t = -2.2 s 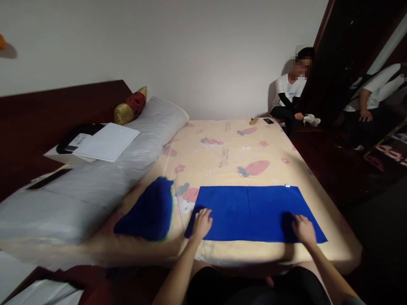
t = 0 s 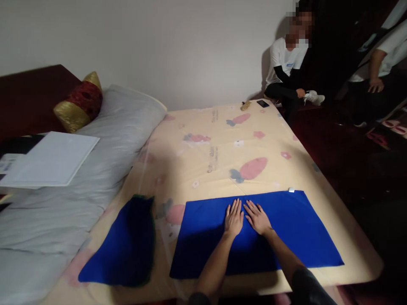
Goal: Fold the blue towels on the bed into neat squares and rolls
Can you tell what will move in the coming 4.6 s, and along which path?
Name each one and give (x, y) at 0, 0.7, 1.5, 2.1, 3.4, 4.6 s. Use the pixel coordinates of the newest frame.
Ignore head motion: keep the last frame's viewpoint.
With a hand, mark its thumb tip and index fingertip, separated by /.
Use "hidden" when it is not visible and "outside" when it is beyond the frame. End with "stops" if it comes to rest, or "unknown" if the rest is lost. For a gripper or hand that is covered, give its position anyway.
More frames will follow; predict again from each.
left hand: (241, 213)/(243, 201) (200, 210)/(196, 201) (193, 257)/(187, 245) (249, 252)/(249, 238) (252, 256)/(252, 241) (194, 237)/(190, 225)
right hand: (247, 215)/(243, 204) (297, 204)/(297, 194) (320, 251)/(321, 234) (252, 249)/(248, 235) (252, 254)/(248, 238) (306, 226)/(309, 212)

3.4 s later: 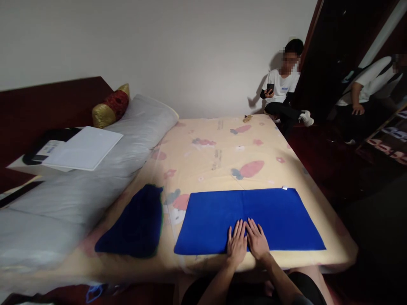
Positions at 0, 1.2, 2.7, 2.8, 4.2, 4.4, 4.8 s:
blue towel with white tag: (245, 220) (245, 220) (245, 220) (245, 220) (242, 219) (244, 217) (234, 201)
left hand: (246, 235)/(247, 222) (198, 219)/(195, 209) (204, 207)/(201, 197) (201, 228)/(198, 216) (241, 185)/(240, 187) (231, 176)/(232, 178) (181, 189)/(185, 183)
right hand: (247, 234)/(244, 221) (294, 214)/(297, 204) (285, 204)/(286, 194) (294, 228)/(295, 215) unknown

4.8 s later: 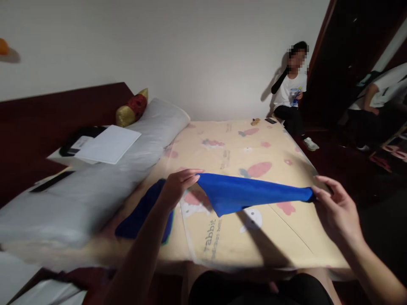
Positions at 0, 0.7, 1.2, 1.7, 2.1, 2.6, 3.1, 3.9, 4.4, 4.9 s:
blue towel with white tag: (245, 191) (243, 226) (243, 213) (249, 200) (248, 177) (247, 204) (249, 209) (249, 211) (248, 215) (248, 215)
left hand: (199, 177)/(201, 173) (174, 205)/(173, 201) (165, 213)/(165, 211) (208, 174)/(206, 174) (215, 195)/(215, 196) (219, 233)/(223, 236) (221, 237)/(223, 237) (222, 238)/(218, 242) (233, 225)/(236, 218) (230, 236)/(228, 221)
right hand: (314, 188)/(313, 182) (305, 197)/(303, 192) (328, 205)/(323, 196) (289, 167)/(290, 171) (288, 190)/(288, 191) (279, 230)/(281, 233) (278, 235)/(282, 240) (282, 242)/(284, 245) (263, 231)/(261, 222) (267, 241)/(270, 225)

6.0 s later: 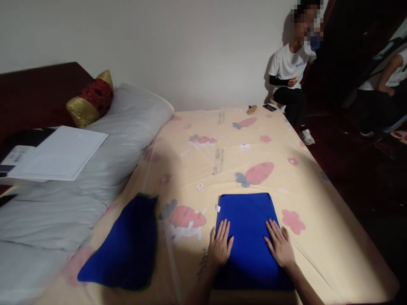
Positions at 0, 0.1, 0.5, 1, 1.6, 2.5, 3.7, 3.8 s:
left hand: (233, 237)/(233, 222) (229, 238)/(228, 223) (236, 211)/(237, 199) (233, 206)/(232, 195) (231, 275)/(235, 259) (216, 287)/(221, 284) (213, 279)/(216, 277) (212, 280)/(217, 275)
right hand: (263, 238)/(264, 223) (268, 238)/(271, 223) (243, 217)/(240, 204) (262, 207)/(262, 196) (267, 289)/(262, 271) (294, 288)/(285, 281) (291, 273)/(289, 263) (292, 275)/(289, 263)

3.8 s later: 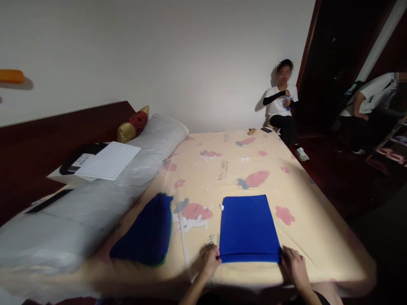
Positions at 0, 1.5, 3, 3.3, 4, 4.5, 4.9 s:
left hand: (216, 260)/(220, 256) (237, 265)/(243, 257) (234, 255)/(234, 251) (229, 266)/(234, 257) (219, 262)/(225, 258) (214, 266)/(220, 262) (236, 264)/(241, 253)
right hand: (283, 256)/(281, 249) (283, 268)/(279, 262) (247, 273)/(241, 257) (282, 268)/(270, 256) (282, 261)/(277, 255) (288, 261)/(281, 254) (265, 264)/(258, 255)

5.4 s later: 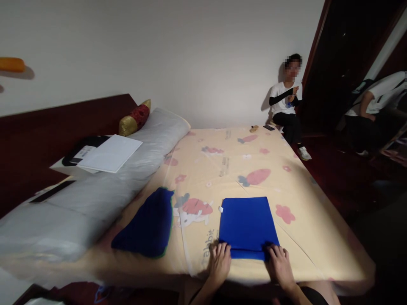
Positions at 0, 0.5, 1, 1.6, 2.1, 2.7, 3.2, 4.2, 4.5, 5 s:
left hand: (230, 253)/(233, 248) (224, 252)/(228, 245) (225, 255)/(231, 242) (219, 254)/(225, 242) (229, 264)/(237, 252) (221, 246)/(224, 244) (238, 251)/(243, 243) (211, 249)/(215, 236) (237, 260)/(245, 247) (222, 258)/(231, 246)
right hand: (270, 258)/(264, 249) (277, 258)/(270, 244) (273, 257)/(268, 244) (275, 254)/(273, 240) (274, 262)/(265, 251) (274, 247)/(271, 244) (256, 256)/(248, 244) (280, 252)/(277, 240) (260, 262)/(254, 248) (276, 258)/(271, 246)

